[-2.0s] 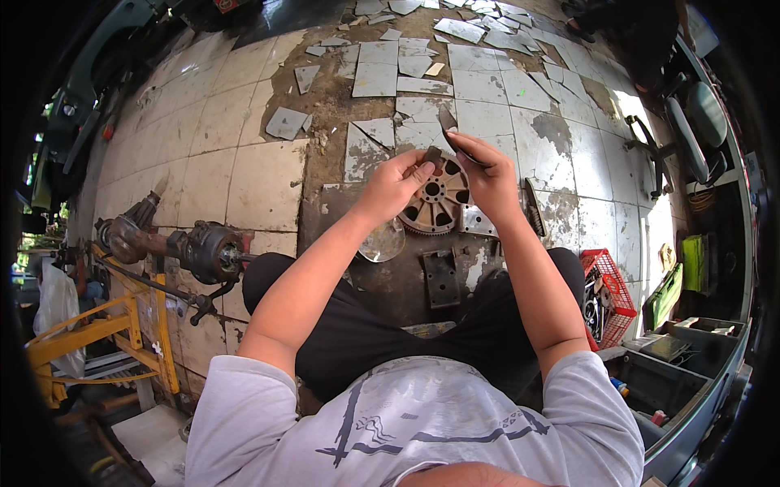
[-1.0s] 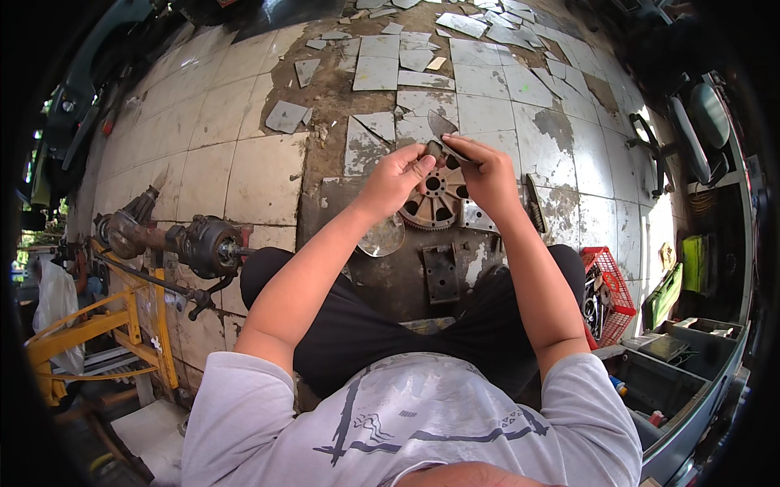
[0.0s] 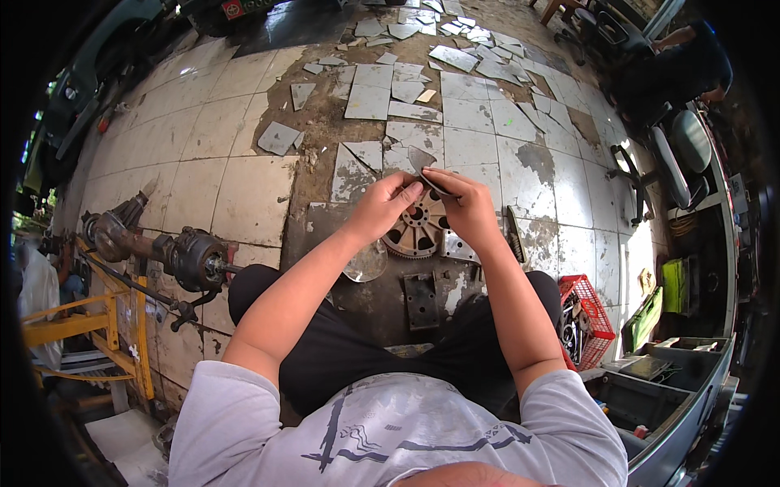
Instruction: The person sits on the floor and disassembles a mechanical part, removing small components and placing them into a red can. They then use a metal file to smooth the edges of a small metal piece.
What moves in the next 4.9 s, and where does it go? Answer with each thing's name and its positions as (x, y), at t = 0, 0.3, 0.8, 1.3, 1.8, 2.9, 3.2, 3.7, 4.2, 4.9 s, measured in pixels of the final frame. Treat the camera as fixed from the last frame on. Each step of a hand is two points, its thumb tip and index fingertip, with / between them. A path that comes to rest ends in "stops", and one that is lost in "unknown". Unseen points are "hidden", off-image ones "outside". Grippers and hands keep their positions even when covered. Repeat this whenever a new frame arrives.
small dark metal piece: (418, 181) (421, 178) (418, 175) (413, 179) (413, 175) (416, 184) (419, 184) (417, 185) (408, 183) (393, 180)
folded gray sandpaper sheet: (428, 174) (432, 164) (430, 162) (423, 170) (429, 169) (424, 173) (427, 170) (425, 167) (419, 166) (406, 168)
left hand: (418, 185)/(421, 188) (417, 186)/(421, 182) (412, 180)/(419, 181) (415, 180)/(418, 186) (413, 183)/(419, 187) (420, 191)/(423, 193) (421, 192)/(418, 183) (416, 197)/(415, 187) (403, 188)/(402, 176) (386, 175)/(394, 167)
right hand: (452, 193)/(431, 167) (450, 188)/(435, 165) (450, 189)/(433, 163) (449, 192)/(429, 168) (448, 192)/(429, 168) (443, 195)/(429, 170) (440, 192)/(427, 169) (439, 193)/(427, 170) (432, 195)/(422, 171) (415, 194)/(409, 172)

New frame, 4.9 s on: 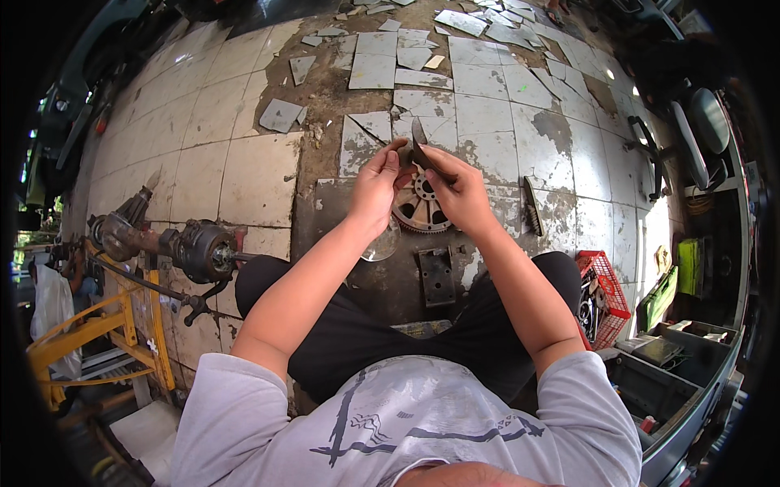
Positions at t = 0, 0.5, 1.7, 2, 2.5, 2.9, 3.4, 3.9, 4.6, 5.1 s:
small dark metal piece: (406, 156) (415, 155) (422, 153) stops
folded gray sandpaper sheet: (419, 144) (426, 139) (438, 131) (435, 128) (437, 132) (437, 136) stops
left hand: (397, 151)/(406, 142) (417, 159)/(417, 144) (417, 152)/(420, 140) (414, 152)/(417, 140) (419, 153)/(422, 141) stops
right hand: (430, 172)/(422, 147) (435, 168)/(427, 144) (446, 163)/(436, 137) (445, 162)/(435, 137) (454, 166)/(439, 138) (451, 164)/(438, 138) (451, 163)/(438, 138) (458, 167)/(439, 139) stops

